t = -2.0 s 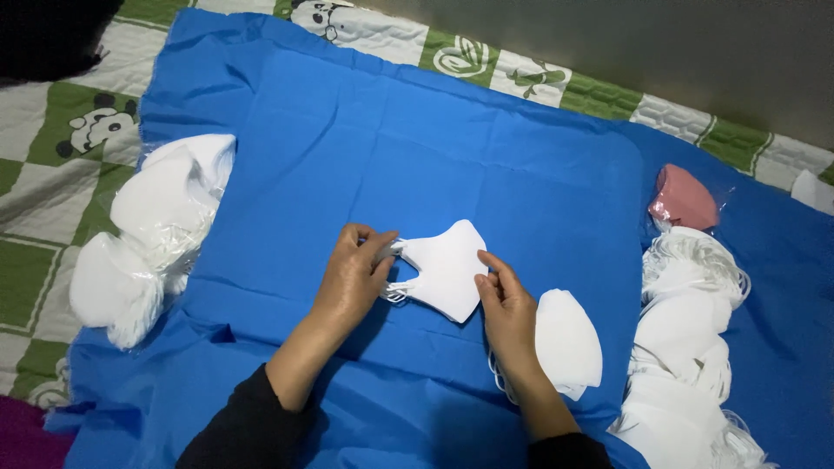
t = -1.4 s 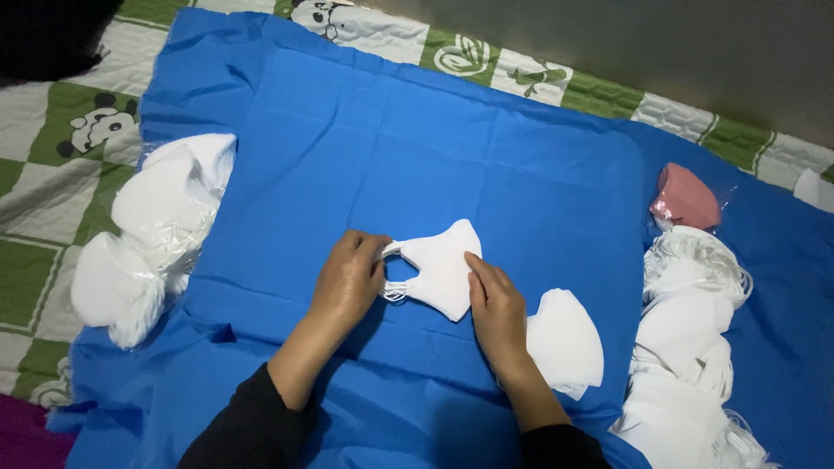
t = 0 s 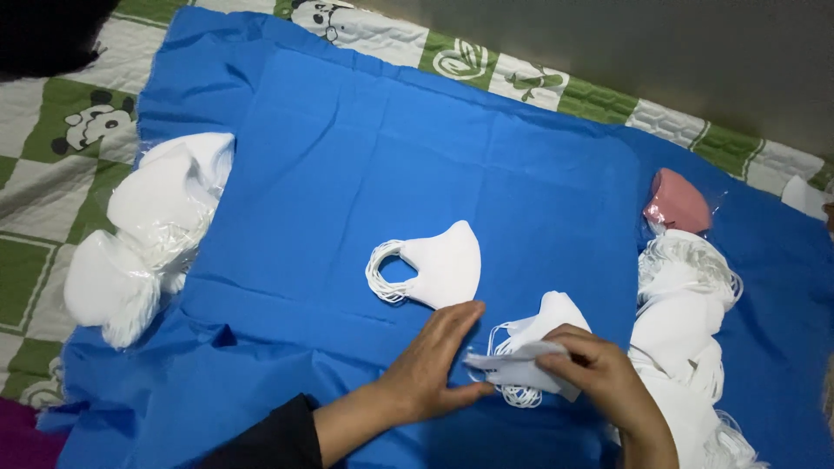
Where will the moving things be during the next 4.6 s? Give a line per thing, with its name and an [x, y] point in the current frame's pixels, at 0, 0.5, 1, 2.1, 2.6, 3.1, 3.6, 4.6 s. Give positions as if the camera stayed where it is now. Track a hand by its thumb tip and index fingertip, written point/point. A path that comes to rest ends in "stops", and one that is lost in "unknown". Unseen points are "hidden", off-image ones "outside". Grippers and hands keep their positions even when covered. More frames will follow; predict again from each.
white face mask: [524, 367] [480, 300] [444, 274] [443, 273] [443, 273] [443, 273] [443, 273] hidden
white face mask: hidden hidden [571, 349] [571, 349] [546, 343] [512, 369] [457, 287] [445, 276]
left hand: [487, 389]/[484, 309] [406, 281]/[410, 259] [379, 257]/[397, 248] [402, 273]/[404, 251] [475, 395]/[488, 383] [484, 391]/[486, 321] [404, 286]/[404, 259] [381, 270]/[383, 250]
right hand: [541, 361]/[532, 359] [516, 311]/[522, 282] [471, 291]/[472, 263] [508, 291]/[509, 263] [550, 333]/[567, 305] [516, 352]/[522, 340] [485, 303]/[489, 267] [469, 284]/[470, 258]

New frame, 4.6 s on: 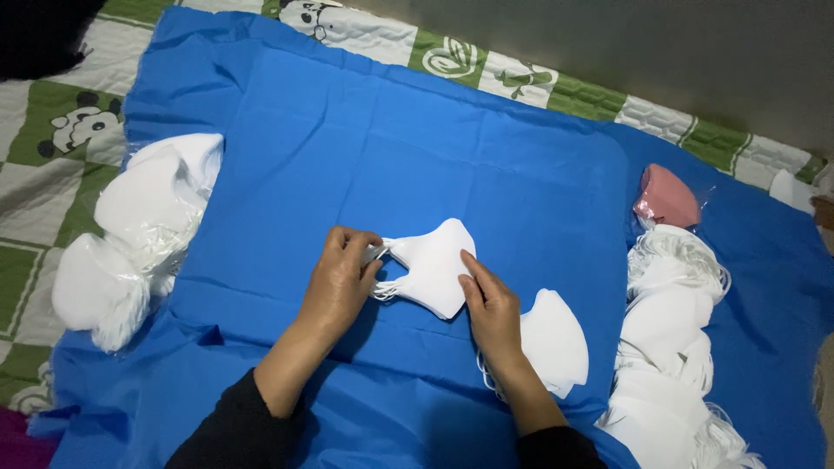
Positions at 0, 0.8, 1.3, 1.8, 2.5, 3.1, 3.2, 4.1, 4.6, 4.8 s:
white face mask: [551, 340] [551, 340] [551, 340] [539, 338] [494, 355] [446, 277] [439, 274] [436, 265] stops
left hand: [375, 265]/[376, 244] [367, 263]/[381, 245] [374, 267]/[373, 238] [443, 319]/[455, 295] [457, 349]/[462, 341] [389, 259]/[391, 241] [385, 251]/[386, 237] [377, 258]/[385, 231] [393, 257]/[387, 217] [414, 278]/[422, 255]
right hand: [462, 277]/[463, 252] [462, 279]/[453, 253] [471, 276]/[470, 246] [544, 324]/[565, 294] [495, 332]/[493, 325] [473, 285]/[479, 254] [464, 282]/[466, 257] [459, 273]/[463, 248] [476, 274]/[488, 244] [540, 311]/[549, 285]

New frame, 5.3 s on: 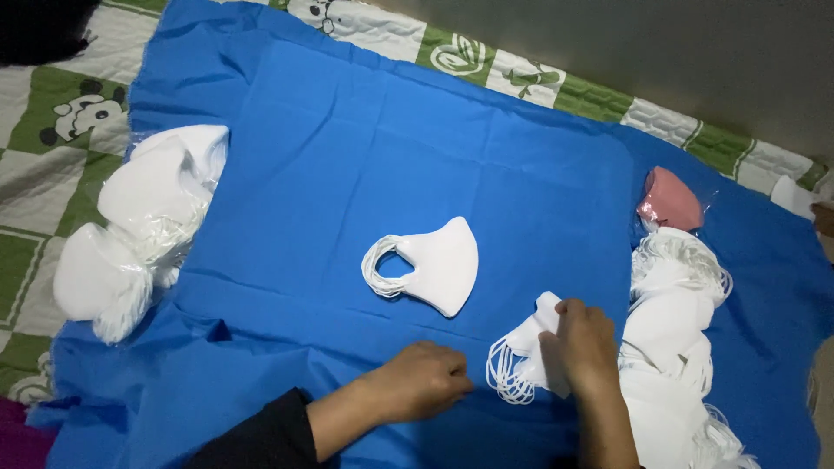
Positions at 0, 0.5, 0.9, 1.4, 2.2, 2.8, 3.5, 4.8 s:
white face mask: [537, 343] [501, 363] [475, 323] [445, 266] stops
left hand: [460, 393]/[461, 389] [473, 370]/[475, 334] [437, 326]/[438, 315] [388, 251]/[395, 232] [400, 254]/[413, 236] [409, 261]/[408, 226] [473, 375]/[488, 370] [478, 371]/[496, 356]
right hand: [547, 339]/[562, 312] [501, 365]/[500, 306] [505, 330]/[504, 294] [470, 284]/[471, 255] [462, 283]/[461, 260] [485, 279]/[496, 250] [554, 341]/[572, 308] [576, 338]/[578, 330]

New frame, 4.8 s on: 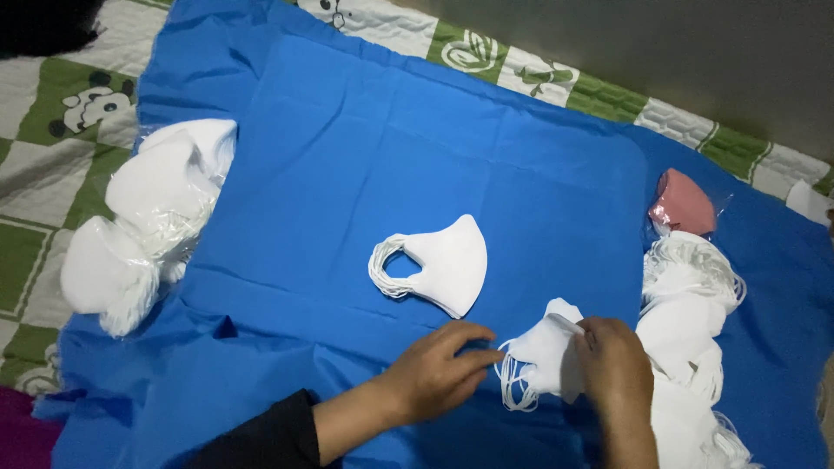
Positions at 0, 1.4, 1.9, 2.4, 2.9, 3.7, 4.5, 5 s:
white face mask: [547, 347] [445, 263] [443, 263] [444, 264] [444, 264] [444, 264] hidden hidden
white face mask: hidden [568, 354] [568, 354] [568, 354] [549, 348] [520, 374] [455, 271] hidden
left hand: [482, 371]/[500, 357] [382, 249]/[386, 231] [374, 262]/[390, 235] [392, 267]/[386, 223] [467, 380]/[479, 372] [477, 377]/[478, 371] [455, 267]/[432, 206] [444, 274]/[429, 237]
right hand: [580, 340]/[582, 332] [474, 267]/[472, 243] [475, 271]/[464, 249] [529, 273]/[529, 245] [557, 342]/[577, 316] [528, 354]/[524, 348] [578, 315]/[590, 293] [456, 302]/[493, 263]

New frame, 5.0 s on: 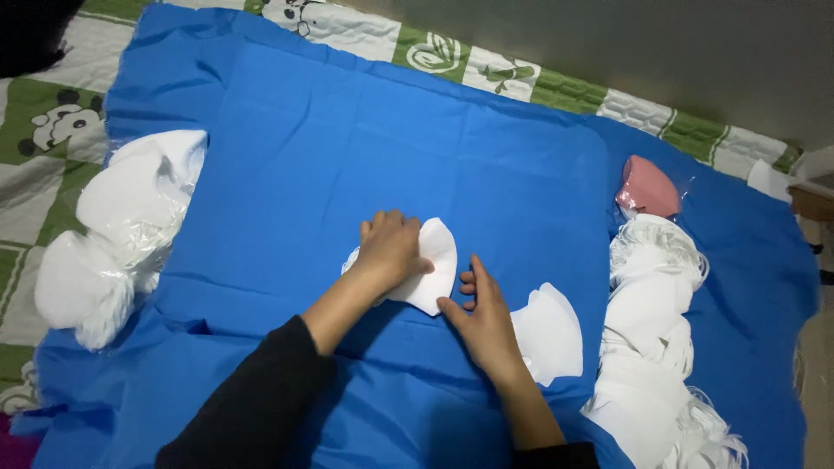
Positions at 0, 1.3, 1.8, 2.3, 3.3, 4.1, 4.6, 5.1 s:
stack of white face masks: [425, 267] [412, 312] [416, 309] [417, 309] [417, 305] [426, 304] [430, 303] [435, 307]
left hand: [428, 272]/[412, 236] [402, 320]/[405, 268] [409, 320]/[413, 274] [408, 315]/[415, 282] [408, 313]/[413, 291] [385, 316]/[383, 297] [384, 320]/[383, 290] [387, 315]/[386, 276]
right hand: [440, 297]/[475, 258] [420, 334]/[449, 265] [425, 336]/[453, 271] [427, 333]/[459, 274] [438, 336]/[466, 273] [448, 309]/[471, 278] [665, 436]/[690, 419] [711, 460]/[731, 443]

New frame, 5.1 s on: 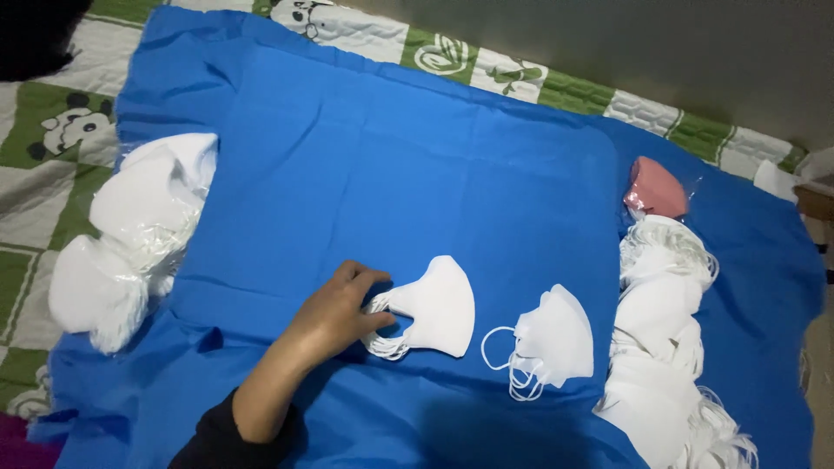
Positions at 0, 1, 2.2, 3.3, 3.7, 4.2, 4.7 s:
stack of white face masks: [437, 307] [437, 307] [428, 317] [415, 311] [417, 308] [407, 296] [398, 296]
clear plastic bag: hidden [565, 324] [365, 202] [413, 222] [414, 224] [403, 224] [398, 225]
left hand: [389, 321]/[387, 281] [410, 314]/[421, 260] [350, 251]/[353, 211] [396, 272]/[410, 257] [398, 288]/[400, 248] [391, 278]/[392, 252] [386, 274]/[385, 251]
right hand: [715, 460]/[735, 442] [665, 393]/[650, 366] [436, 315]/[471, 287] [426, 300]/[445, 266] [426, 297]/[443, 267] [399, 341]/[414, 281] [417, 311]/[390, 282]

